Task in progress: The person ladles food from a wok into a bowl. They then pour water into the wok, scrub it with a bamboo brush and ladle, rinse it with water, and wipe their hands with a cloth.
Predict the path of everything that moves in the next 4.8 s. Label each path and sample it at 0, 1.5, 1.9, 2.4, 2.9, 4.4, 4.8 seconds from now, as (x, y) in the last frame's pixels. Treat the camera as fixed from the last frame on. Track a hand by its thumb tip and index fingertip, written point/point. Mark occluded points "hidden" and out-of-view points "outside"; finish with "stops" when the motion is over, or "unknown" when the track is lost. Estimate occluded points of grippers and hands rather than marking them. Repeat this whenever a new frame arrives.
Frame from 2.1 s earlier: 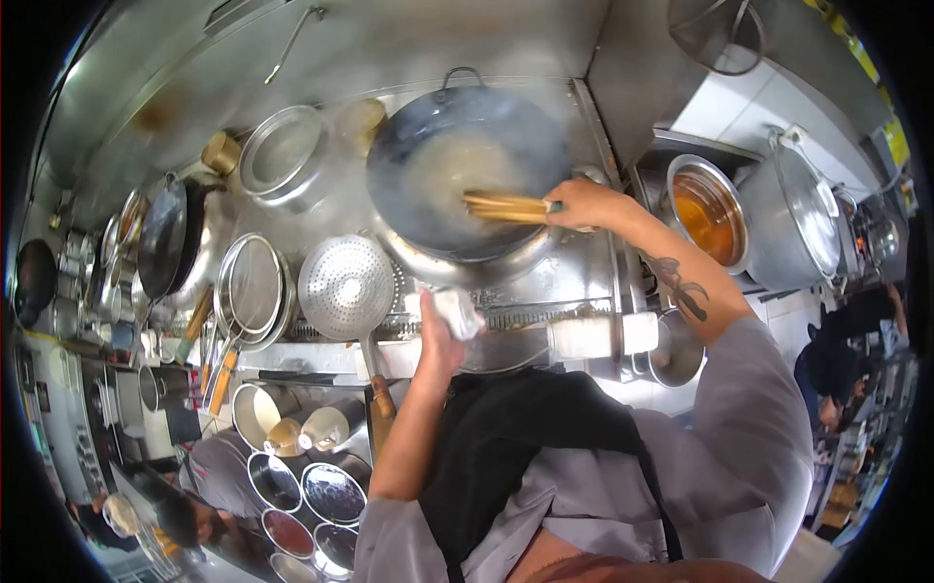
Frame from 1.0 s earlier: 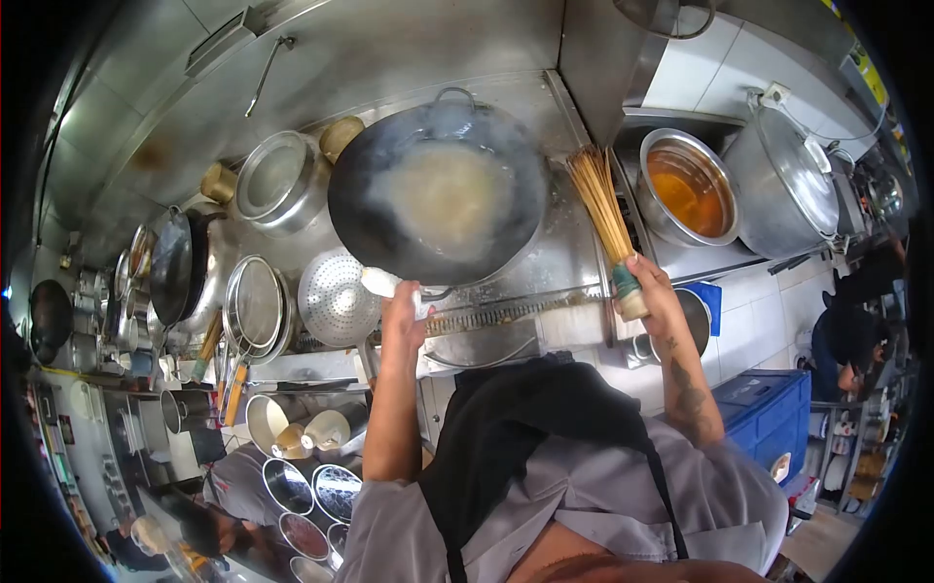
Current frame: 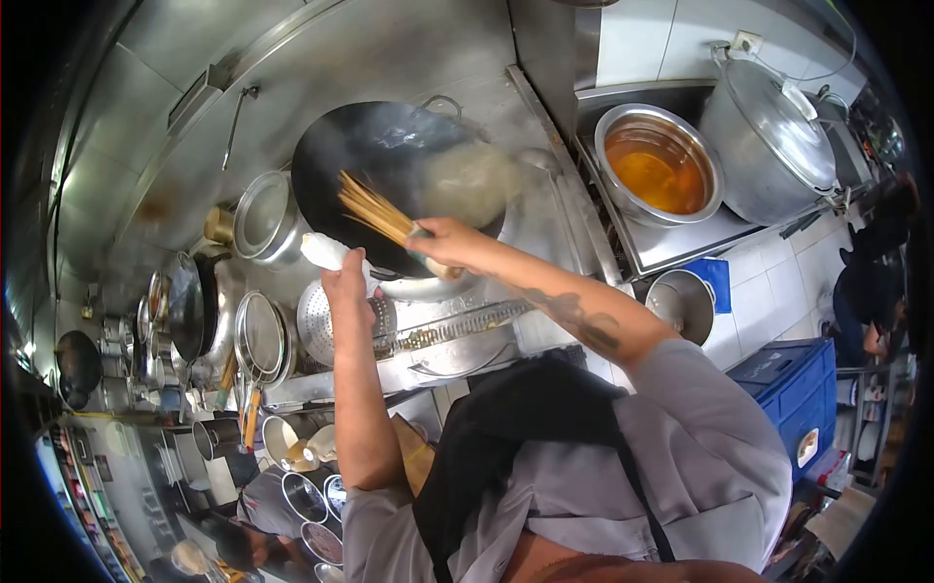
black wok: (400, 189) (394, 217) (396, 195) stops
bamboo wok brush: (397, 226) (540, 198) (543, 275) (548, 280) stops
white cloth: (331, 255) (363, 318) (398, 277) (373, 310) (370, 364) (398, 369) (401, 365)
long steel ladle with wooden handle: (563, 216) (563, 216) (563, 216) (564, 230) (568, 184) (273, 230) (252, 215)
left hand: (358, 248)/(357, 252) (348, 304)/(349, 301) (391, 271)/(389, 272) (359, 331)/(316, 318) (341, 355)/(353, 350) (394, 377)/(370, 357) (398, 379)/(370, 356)
right hand: (408, 240)/(408, 241) (551, 242)/(562, 223) (550, 311)/(559, 291) (581, 314)/(589, 301) (603, 276)/(607, 274) (270, 251)/(271, 253) (235, 208)/(239, 207)

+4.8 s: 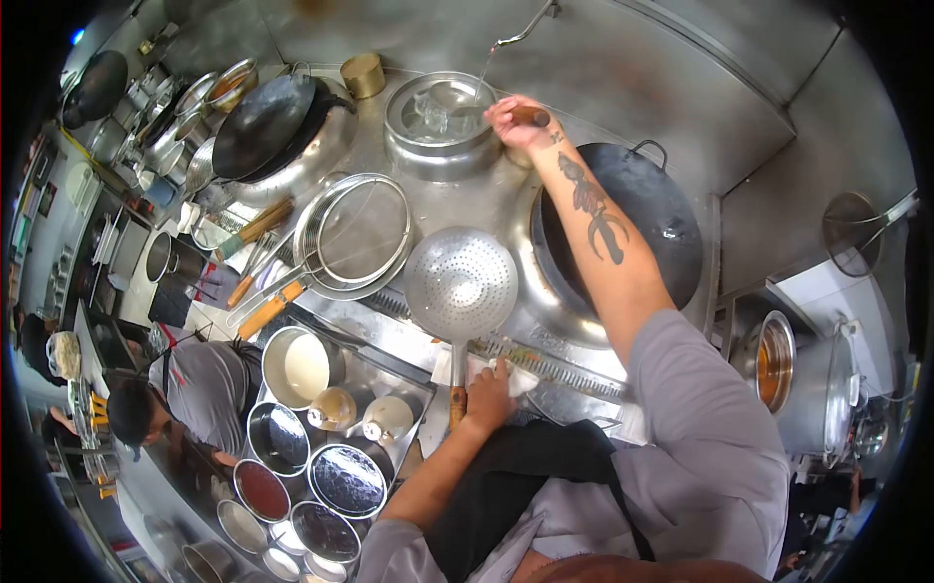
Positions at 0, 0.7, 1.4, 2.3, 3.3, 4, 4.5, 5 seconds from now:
white cloth: (490, 373) (508, 377) (510, 380) (502, 383) stops
long steel ladle with wooden handle: (482, 114) (640, 110) (449, 134) (584, 86) (480, 126) (637, 109) (721, 166) (748, 247)
left hand: (509, 397)/(500, 358) (511, 400)/(497, 358) (504, 403)/(485, 359) (506, 412)/(487, 368) (487, 423)/(472, 390) (511, 448)/(505, 423) (520, 462)/(512, 445) (534, 472)/(527, 456)
right hand: (512, 99)/(515, 103) (654, 149)/(654, 153) (455, 132)/(461, 134) (580, 85)/(569, 86) (497, 120)/(501, 122) (664, 109)/(667, 115) (749, 179)/(749, 182) (759, 263)/(761, 265)

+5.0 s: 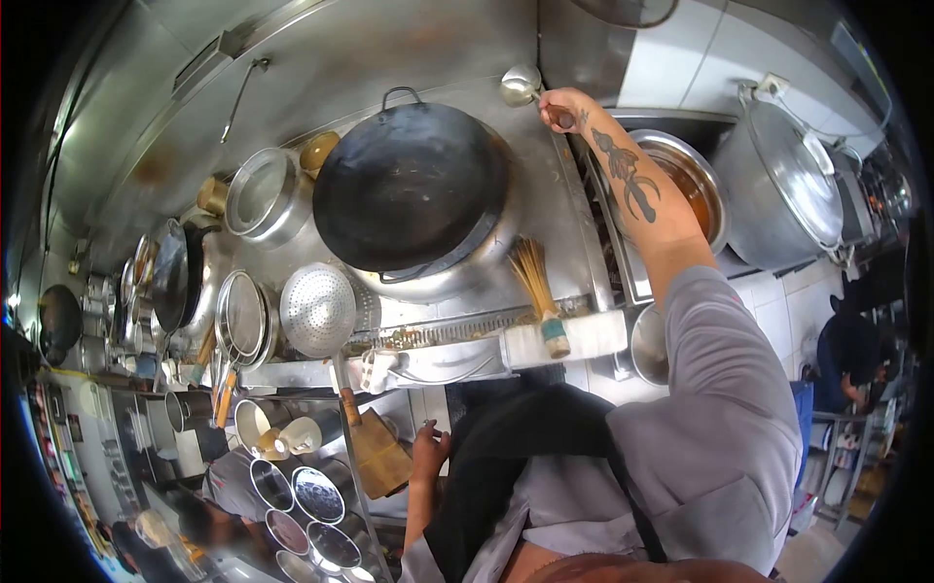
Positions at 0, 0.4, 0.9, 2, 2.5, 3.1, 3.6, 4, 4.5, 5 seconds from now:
long steel ladle with wooden handle: (537, 98) (580, 155) (579, 268) (577, 299) (577, 299) (556, 188) (357, 136) (249, 131) (342, 92) (568, 225)
left hand: (444, 434)/(434, 422) (438, 425)/(432, 411) (440, 418)/(434, 422) (553, 386)/(543, 357) (482, 437)/(471, 432) (461, 503)/(458, 500) (422, 508)/(427, 508) (476, 519)/(475, 518) (456, 500)/(461, 502) (419, 478)/(423, 481)
right hand: (539, 106)/(542, 106) (591, 207)/(599, 199) (586, 345)/(595, 320) (643, 463)/(649, 446) (583, 387)/(589, 368) (565, 290)/(565, 278) (398, 241)/(399, 233) (270, 181)/(277, 176) (367, 190)/(368, 181) (565, 310)/(566, 321)

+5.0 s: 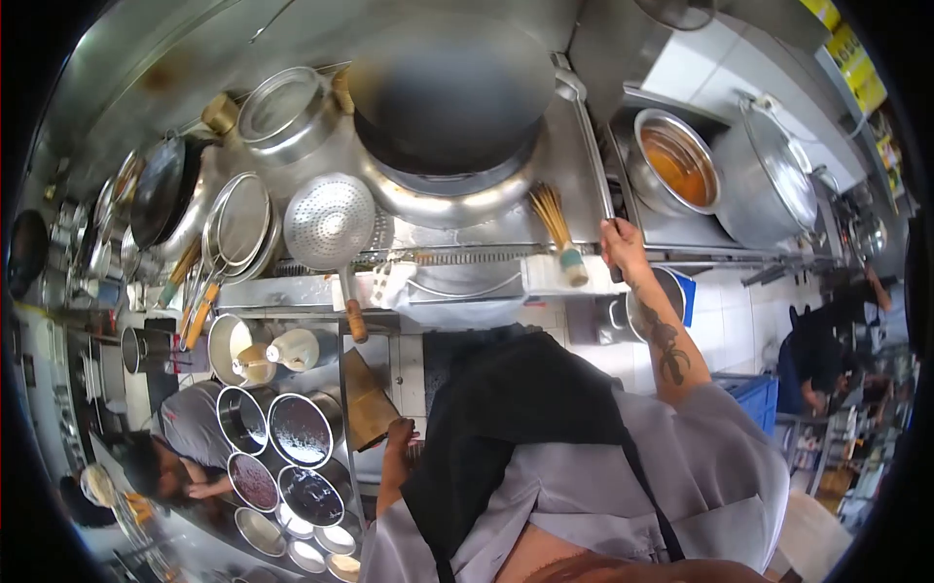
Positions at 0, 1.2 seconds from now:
long steel ladle with wooden handle: (595, 168) (579, 237)
left hand: (411, 419)/(415, 424) (447, 389)/(440, 386)
right hand: (604, 222)/(602, 233) (593, 313)/(600, 314)

